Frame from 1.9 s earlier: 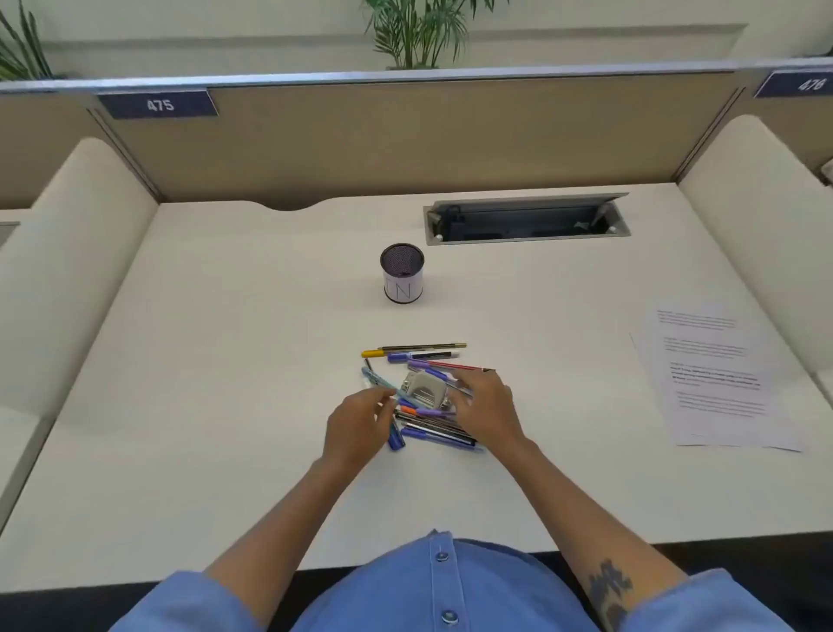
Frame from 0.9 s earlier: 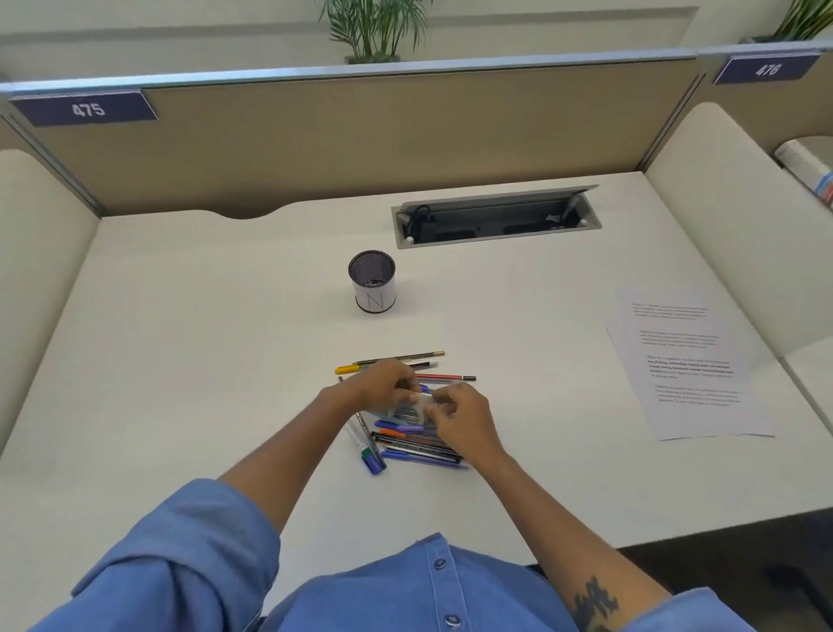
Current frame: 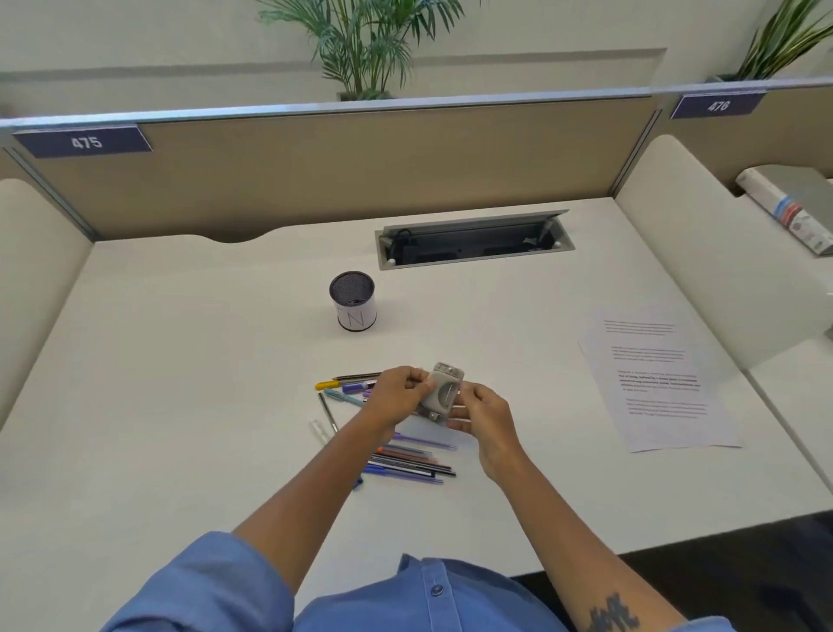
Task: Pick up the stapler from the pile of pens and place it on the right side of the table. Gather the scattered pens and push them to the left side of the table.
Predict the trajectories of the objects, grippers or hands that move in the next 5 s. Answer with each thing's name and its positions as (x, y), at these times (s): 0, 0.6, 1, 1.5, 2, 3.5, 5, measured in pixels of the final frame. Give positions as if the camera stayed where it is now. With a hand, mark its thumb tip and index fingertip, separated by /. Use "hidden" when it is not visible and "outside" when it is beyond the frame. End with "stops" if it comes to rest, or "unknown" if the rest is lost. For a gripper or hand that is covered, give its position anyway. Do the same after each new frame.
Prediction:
gray metal hole punch (stapler): (441, 391) (508, 402) (511, 404) (508, 405) (507, 402) (515, 411) (515, 411)
bunch of assorted pens: (393, 434) (393, 434) (393, 434) (393, 434) (393, 434) (334, 434) (77, 521)
left hand: (429, 383)/(429, 385) (500, 411)/(501, 399) (507, 411)/(500, 399) (507, 412)/(502, 400) (458, 394)/(455, 386) (322, 420)/(325, 385) (23, 514)/(18, 477)
right hand: (464, 386)/(449, 393) (523, 391)/(510, 395) (525, 389)/(514, 402) (522, 397)/(513, 406) (511, 389)/(516, 375) (331, 443)/(351, 397) (40, 535)/(57, 477)

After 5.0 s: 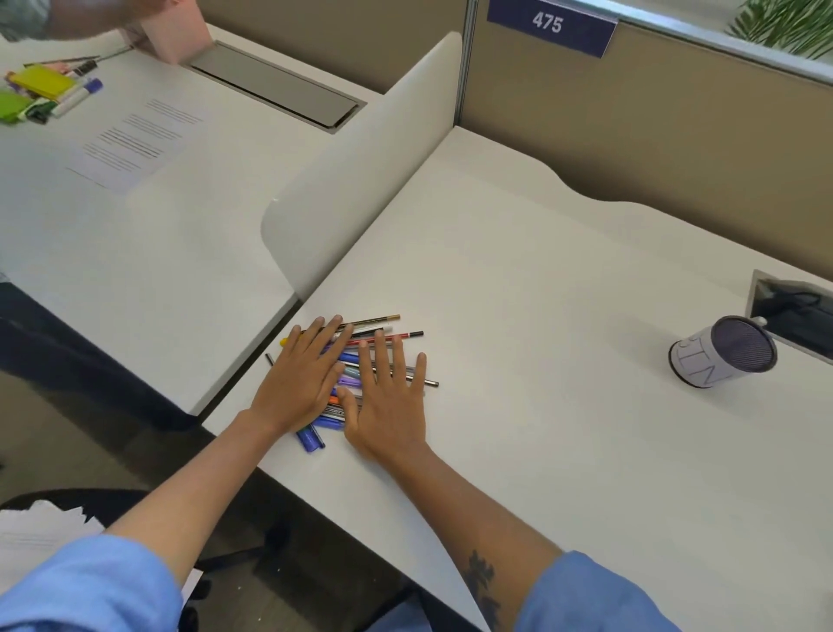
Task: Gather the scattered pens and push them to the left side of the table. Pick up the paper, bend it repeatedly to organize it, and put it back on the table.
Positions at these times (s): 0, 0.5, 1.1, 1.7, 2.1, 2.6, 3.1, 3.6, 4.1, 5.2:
left hand: (339, 362)/(345, 326) (339, 359)/(340, 327) (398, 369)/(387, 321) (608, 428)/(592, 364) (773, 504)/(752, 427) outside outside outside outside outside
right hand: (344, 390)/(368, 346) (346, 386)/(375, 342) (447, 391)/(470, 346) (684, 457)/(719, 411) outside outside outside outside outside outside

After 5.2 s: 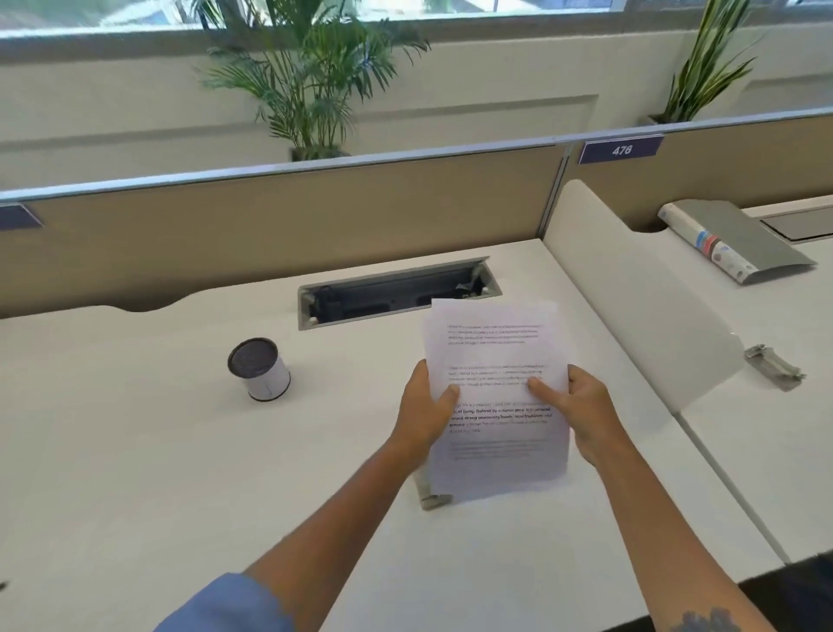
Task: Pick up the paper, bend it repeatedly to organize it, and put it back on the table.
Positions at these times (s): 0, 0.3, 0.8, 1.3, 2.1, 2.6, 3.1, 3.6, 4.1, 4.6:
stack of printed paper sheets: (497, 397) (420, 388) (293, 423) (286, 449) (252, 456) (239, 466) (273, 478) (285, 514) (255, 497) (281, 472)
left hand: (452, 383)/(443, 362) (368, 381)/(361, 357) (215, 441)/(194, 430) (216, 480)/(204, 458) (212, 514)/(193, 489) (131, 500)/(115, 484) (164, 535)/(150, 519) (163, 542)/(160, 525) (190, 563)/(170, 546) (182, 519)/(182, 490)
right hand: (525, 384)/(534, 374) (450, 378)/(465, 357) (320, 430)/(330, 411) (306, 472)/(311, 452) (292, 487)/(302, 468) (303, 466)/(298, 471) (325, 496)/(327, 493) (337, 497)/(342, 484) (289, 505)/(298, 488) (321, 474)/(312, 461)

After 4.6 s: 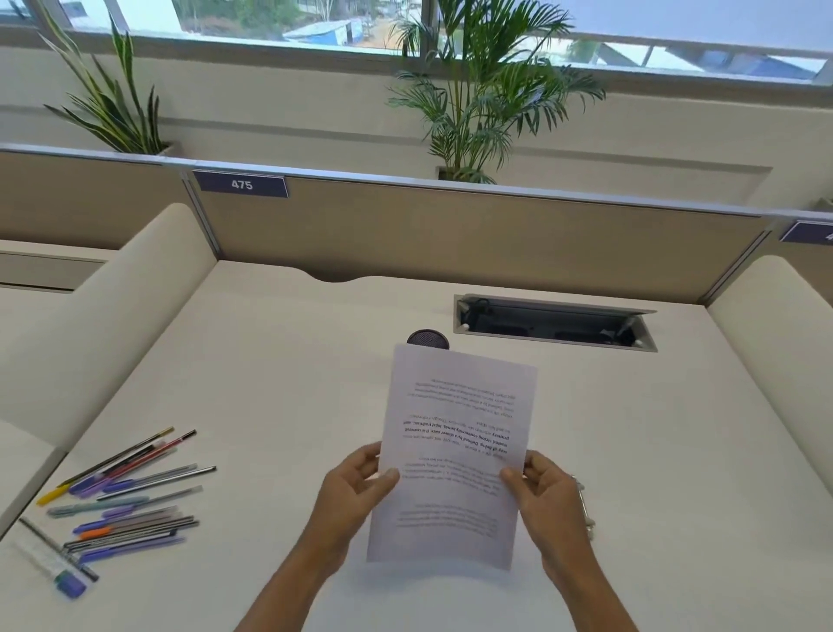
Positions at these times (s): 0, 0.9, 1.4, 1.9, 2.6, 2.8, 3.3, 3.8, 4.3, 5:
stack of printed paper sheets: (453, 456) (459, 457) (419, 442) (450, 458) (445, 458) (446, 473) (438, 479) (442, 484) (468, 499) (643, 503)
left hand: (396, 467)/(391, 443) (400, 462)/(409, 448) (388, 474)/(384, 452) (351, 448)/(347, 430) (369, 473)/(368, 456) (369, 475)/(368, 461) (348, 472)/(348, 456) (369, 492)/(366, 481) (403, 513)/(396, 501) (504, 499)/(512, 487)
right hand: (504, 470)/(500, 456) (499, 488)/(496, 478) (486, 499)/(484, 476) (522, 474)/(520, 466) (510, 483)/(513, 488) (507, 498)/(508, 501) (538, 464)/(519, 459) (488, 496)/(494, 475) (498, 518)/(505, 504) (681, 503)/(685, 487)

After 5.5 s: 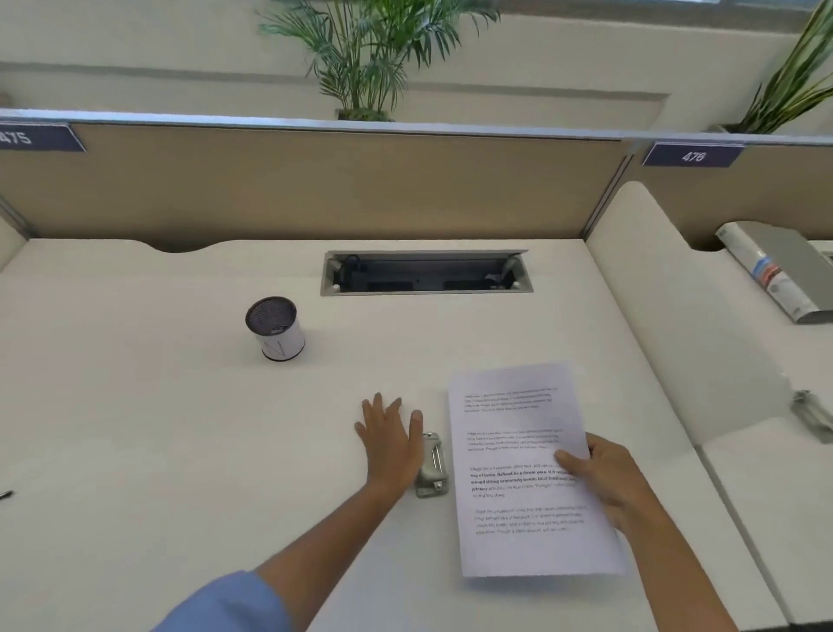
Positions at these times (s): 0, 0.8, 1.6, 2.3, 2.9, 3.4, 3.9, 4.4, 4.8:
gray metal hole punch (stapler): (431, 465) (437, 473) (406, 489) (264, 517) (212, 530) (207, 535) (213, 503) (215, 474) (207, 486)
stack of printed paper sheets: (528, 472) (516, 474) (473, 482) (359, 498) (331, 506) stops
left hand: (411, 412)/(396, 401) (423, 408)/(403, 393) (407, 421)/(378, 396) (306, 442)/(271, 409) (270, 440)/(254, 415) (273, 442)/(257, 416) (257, 448)/(252, 416) (256, 452)/(246, 417) (254, 451)/(246, 418)
right hand: (552, 458)/(551, 443) (544, 457)/(541, 443) (496, 464)/(493, 450) (391, 481)/(388, 463) (365, 489)/(363, 474) (363, 491)/(361, 479) (363, 487)/(362, 474) stops

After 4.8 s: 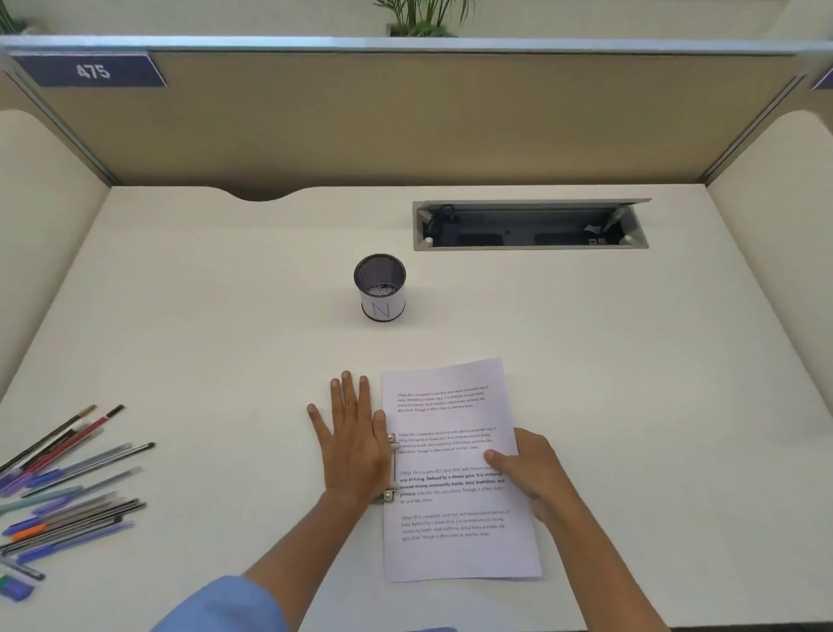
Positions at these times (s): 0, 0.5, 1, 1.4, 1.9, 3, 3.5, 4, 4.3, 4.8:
gray metal hole punch (stapler): (391, 470) (389, 493) (392, 474) stops
stack of printed paper sheets: (456, 472) (463, 470) (507, 465) (526, 436) (597, 369) (529, 387) (560, 422) (581, 402) (565, 414) (572, 434)
left hand: (374, 415)/(359, 380) (375, 411)/(357, 378) (387, 404)/(356, 382) (463, 412)/(417, 358) (511, 367)/(507, 355) (477, 414)/(473, 386) (468, 415)/(449, 384) (465, 379)/(473, 365) (455, 402)/(463, 389) (467, 392)/(476, 384)
right hand: (487, 452)/(485, 437) (497, 456)/(491, 440) (541, 454)/(537, 438) (563, 429)/(564, 410) (639, 402)/(638, 398) (624, 493)/(610, 466) (618, 482)/(622, 474) (626, 486)/(660, 531) (602, 493)/(624, 540) (618, 495)/(616, 496)

